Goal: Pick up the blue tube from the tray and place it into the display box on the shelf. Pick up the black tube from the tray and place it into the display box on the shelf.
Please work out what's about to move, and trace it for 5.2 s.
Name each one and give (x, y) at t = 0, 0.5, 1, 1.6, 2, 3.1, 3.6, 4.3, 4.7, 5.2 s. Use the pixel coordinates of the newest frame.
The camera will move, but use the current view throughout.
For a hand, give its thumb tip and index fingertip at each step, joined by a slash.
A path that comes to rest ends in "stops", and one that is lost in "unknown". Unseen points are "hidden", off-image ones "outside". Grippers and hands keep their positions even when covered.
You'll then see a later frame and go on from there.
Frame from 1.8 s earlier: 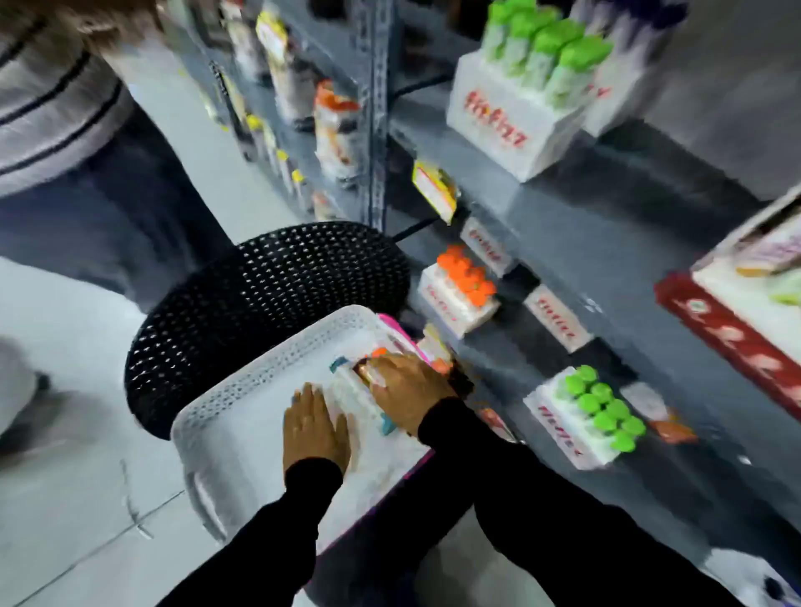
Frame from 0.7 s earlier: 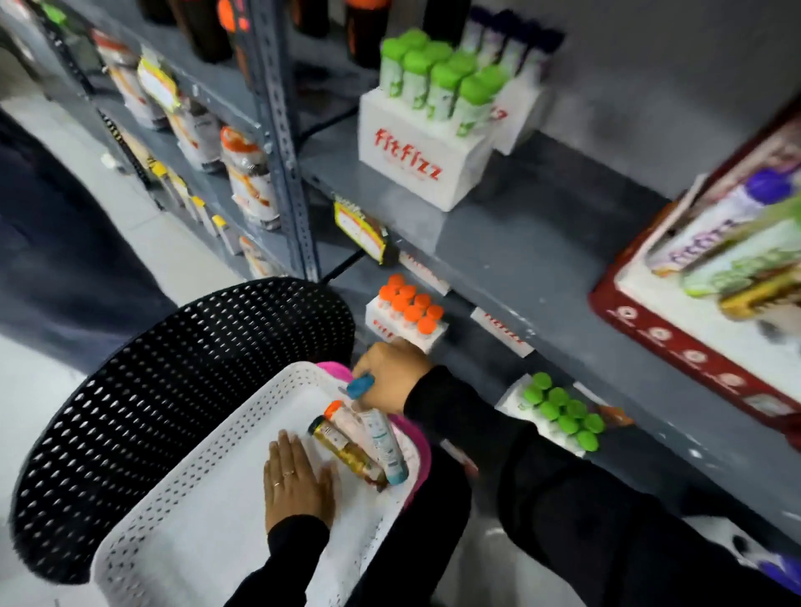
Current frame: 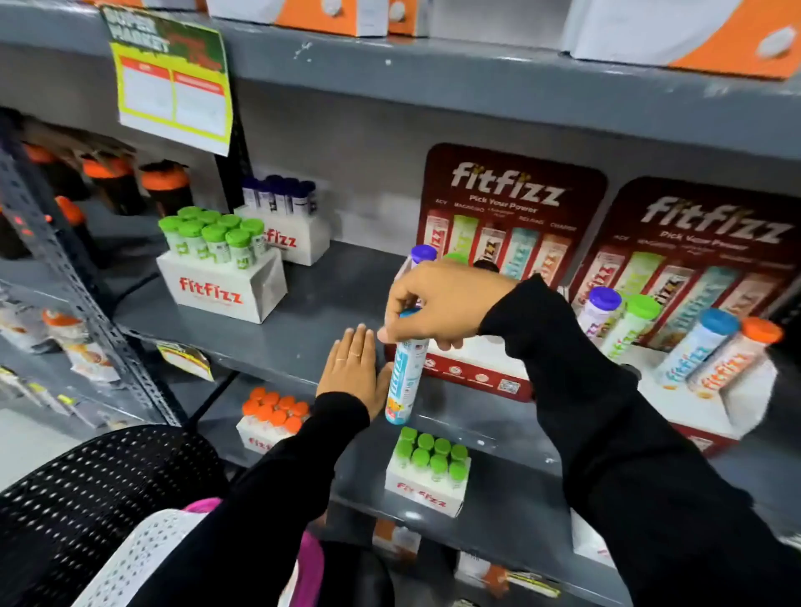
blue-capped fitfizz tube: (405, 372) (450, 350) (504, 316) (508, 308) (515, 299) stops
black-capped gold fitfizz tube: hidden hidden hidden hidden hidden hidden (230, 597) (469, 388) (543, 385) (576, 391)
left hand: (387, 365)/(367, 328) (393, 380)/(363, 354) (390, 379)/(365, 351) (390, 382)/(364, 354) (394, 375)/(364, 354) outside outside (409, 385)/(372, 365) (417, 399)/(382, 375) (413, 398)/(384, 371)
right hand: (381, 327)/(392, 330) (457, 328)/(438, 318) (496, 266)/(507, 260) (515, 278)/(513, 266) (503, 277)/(509, 235) (182, 595)/(187, 585) (196, 556)/(203, 524) (439, 327)/(471, 327) (515, 346)/(506, 339) (556, 335)/(559, 327)

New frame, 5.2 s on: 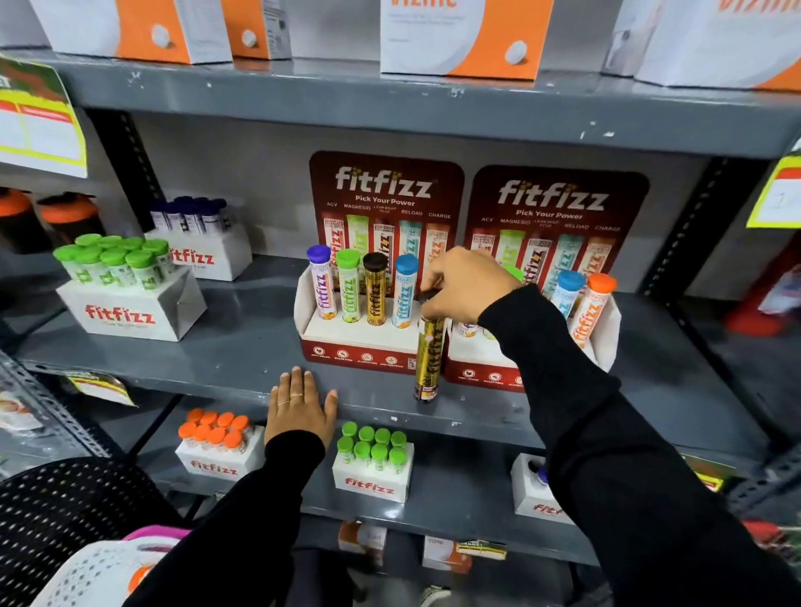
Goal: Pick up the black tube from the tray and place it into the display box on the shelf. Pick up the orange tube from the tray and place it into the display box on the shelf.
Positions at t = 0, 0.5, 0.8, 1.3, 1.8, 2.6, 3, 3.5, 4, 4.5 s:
black-capped gold fitfizz tube: (429, 348) (522, 314) (530, 302) stops
orange-capped fitfizz tube: (141, 577) (141, 577) (141, 577) (141, 577) (141, 577) (139, 591) (132, 597) (211, 452) (319, 358) (376, 341)
left hand: (331, 388)/(303, 367) (331, 392)/(302, 373) (328, 391)/(301, 373) (329, 394)/(302, 375) (321, 407)/(299, 392) outside outside (186, 486)/(165, 499) (296, 387)/(267, 373) (319, 373)/(294, 354)
right hand: (421, 306)/(430, 300) (527, 264)/(534, 253) (548, 257)/(550, 250) (534, 279)/(548, 269) (342, 318)/(339, 314) (136, 586)/(139, 563) (123, 595)/(129, 594) (177, 438)/(186, 419) (308, 342)/(315, 330) (385, 303)/(375, 296)

